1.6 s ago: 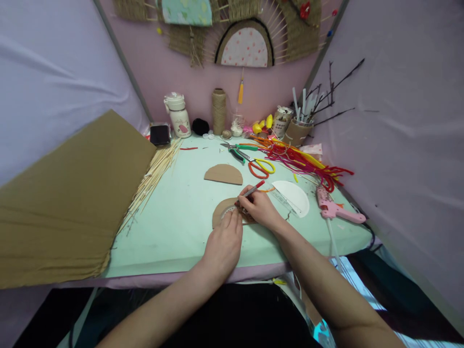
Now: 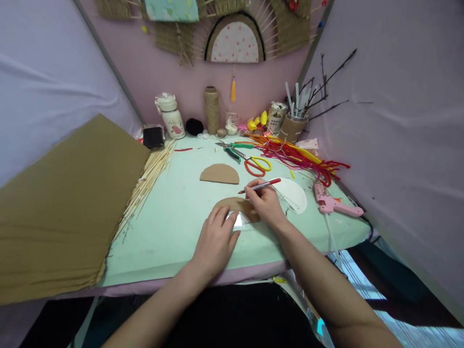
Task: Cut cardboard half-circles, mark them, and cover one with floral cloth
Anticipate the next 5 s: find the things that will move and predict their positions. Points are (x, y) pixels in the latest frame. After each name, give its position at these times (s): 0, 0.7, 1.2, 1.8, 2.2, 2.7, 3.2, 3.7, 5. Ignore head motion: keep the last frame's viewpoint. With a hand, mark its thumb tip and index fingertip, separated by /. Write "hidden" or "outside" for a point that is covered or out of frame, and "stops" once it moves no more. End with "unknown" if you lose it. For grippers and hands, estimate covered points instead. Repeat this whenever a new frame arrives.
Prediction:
red pen: (260, 186) (258, 189) (259, 188) (253, 223) stops
clear plastic protractor: (235, 220) (226, 211) stops
left hand: (235, 228)/(239, 214) (227, 210)/(217, 195) (228, 210)/(217, 195) (224, 221)/(225, 206) stops
right hand: (246, 187)/(247, 192) (245, 189)/(245, 194) (246, 190)/(246, 194) (245, 222)/(238, 209) stops

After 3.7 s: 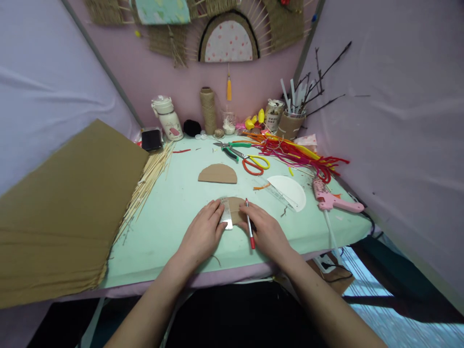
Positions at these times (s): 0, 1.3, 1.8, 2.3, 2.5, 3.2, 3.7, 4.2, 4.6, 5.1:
red pen: (250, 224) (250, 224) (250, 223) (250, 224) (251, 224) (250, 224) (258, 216) (246, 197) stops
right hand: (241, 222)/(237, 210) (241, 222)/(237, 210) (241, 222)/(237, 210) (241, 222)/(238, 210) (241, 222)/(238, 210) (241, 222)/(237, 210) (246, 212)/(240, 201) (237, 196)/(237, 199) stops

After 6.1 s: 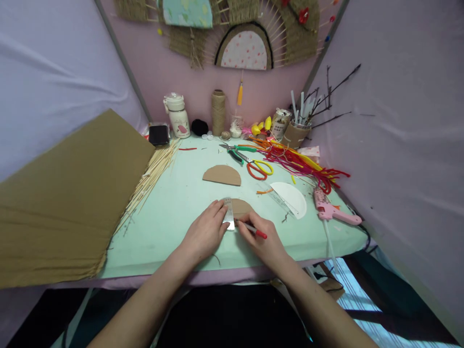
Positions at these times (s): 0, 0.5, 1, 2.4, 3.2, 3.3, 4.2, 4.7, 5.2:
red pen: (251, 228) (262, 238) (262, 231) (261, 214) (257, 221) (259, 220) (258, 221) stops
clear plastic protractor: (226, 215) (226, 214) (219, 217) (235, 210) (233, 215) stops
left hand: (227, 222)/(228, 206) (227, 221)/(228, 206) (221, 233)/(218, 210) (224, 221)/(242, 201) (224, 223)/(234, 206) (225, 222)/(236, 210) stops
right hand: (240, 223)/(240, 227) (246, 232)/(246, 238) (252, 225)/(246, 220) (248, 213)/(252, 214) (241, 229)/(245, 220) (241, 228)/(245, 219) (247, 225)/(245, 221) (244, 224)/(240, 220) (245, 224)/(240, 220)

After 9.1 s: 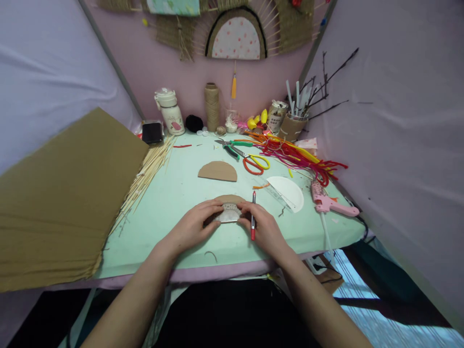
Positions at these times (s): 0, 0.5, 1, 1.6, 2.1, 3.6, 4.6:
red pen: (253, 216) (253, 215) (253, 216) (253, 216) (252, 217) (279, 205) (205, 199)
left hand: (219, 221)/(228, 209) (219, 221)/(228, 210) (219, 221)/(229, 213) (220, 220)/(228, 213) (219, 225)/(226, 214) (232, 229)/(237, 211) (236, 231)/(235, 210)
right hand: (241, 219)/(238, 213) (241, 219)/(238, 212) (240, 219)/(236, 211) (240, 219)/(236, 213) (240, 219)/(236, 213) (270, 199)/(267, 200) (198, 201)/(206, 205)

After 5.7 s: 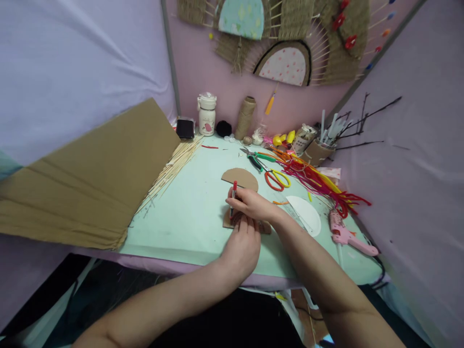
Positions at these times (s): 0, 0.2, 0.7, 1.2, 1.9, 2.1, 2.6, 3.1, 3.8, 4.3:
red pen: (233, 199) (239, 197) (259, 195) (280, 214) (305, 244) (293, 236) (285, 234) (287, 234) (293, 194) (273, 175)
clear plastic protractor: (245, 220) (245, 220) (245, 220) (245, 220) (245, 220) (245, 219) (241, 235) (208, 190) (212, 161) (207, 161)
left hand: (253, 238)/(255, 217) (253, 238)/(255, 218) (252, 236)/(255, 219) (250, 236)/(255, 219) (250, 236)/(256, 220) (253, 236)/(257, 221) (243, 241)/(250, 225) (220, 195)/(212, 171) (216, 160)/(209, 150) (210, 163)/(206, 153)
right hand: (227, 200)/(231, 205) (233, 196)/(236, 201) (253, 194)/(254, 201) (273, 211)/(272, 216) (293, 236)/(289, 239) (286, 234)/(281, 224) (279, 233)/(272, 225) (280, 232)/(274, 225) (282, 190)/(278, 188) (275, 177)/(271, 172)

